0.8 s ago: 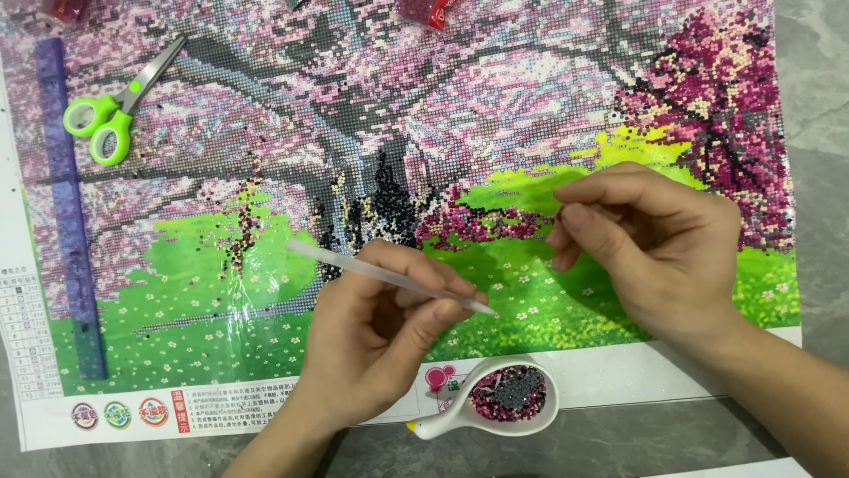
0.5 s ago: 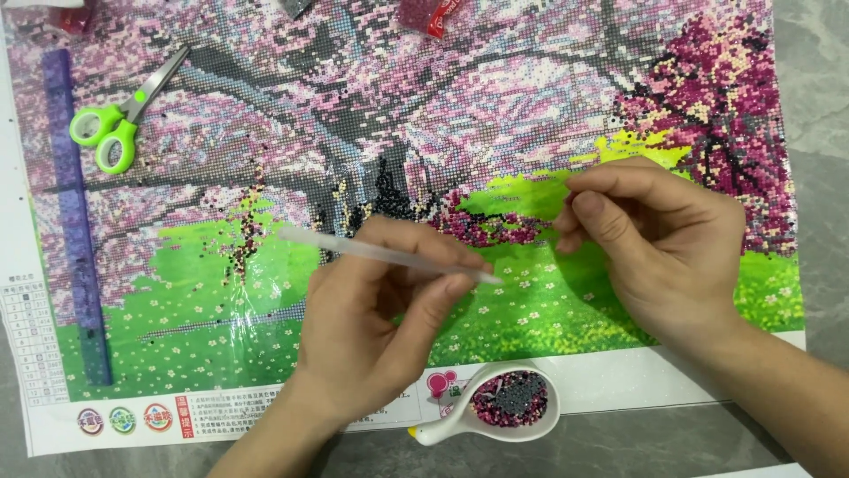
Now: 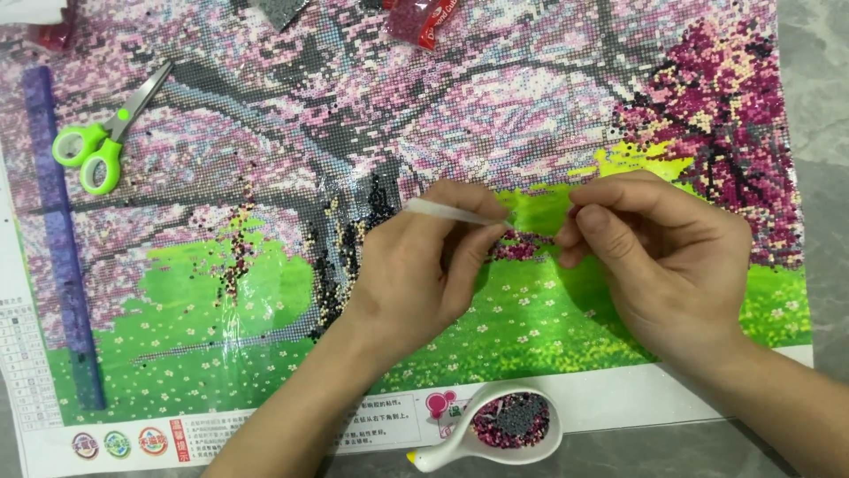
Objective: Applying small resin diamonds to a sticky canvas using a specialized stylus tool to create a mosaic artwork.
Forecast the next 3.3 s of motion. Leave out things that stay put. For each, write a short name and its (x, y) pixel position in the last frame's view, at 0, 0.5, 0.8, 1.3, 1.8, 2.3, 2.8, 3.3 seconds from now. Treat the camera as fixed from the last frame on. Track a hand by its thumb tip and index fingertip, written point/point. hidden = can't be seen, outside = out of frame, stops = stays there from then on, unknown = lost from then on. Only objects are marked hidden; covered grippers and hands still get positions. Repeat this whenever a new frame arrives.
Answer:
translucent white stylus pen: (458, 214) (455, 225) (472, 239) (468, 246) (462, 250) (458, 246) (467, 271) hidden
left hand: (494, 227)/(493, 214) (490, 232)/(489, 216) (492, 234)/(502, 221) (494, 235)/(499, 227) (491, 237)/(496, 230) (490, 238)/(494, 228) (451, 334)/(436, 313) (190, 303)/(144, 263)
right hand: (583, 212)/(575, 197) (578, 214)/(570, 203) (574, 215)/(565, 204) (572, 217)/(564, 206) (569, 220)/(564, 207) (565, 219)/(561, 207) (576, 213)/(568, 191) (575, 231)/(577, 202)

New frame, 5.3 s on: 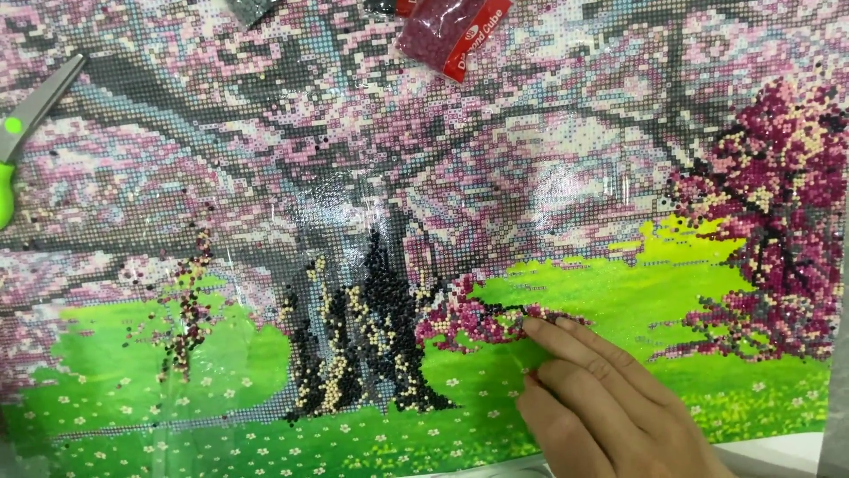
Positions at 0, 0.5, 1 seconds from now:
right hand: (520, 419)/(519, 395) (533, 421)/(530, 413) (537, 444)/(538, 425)

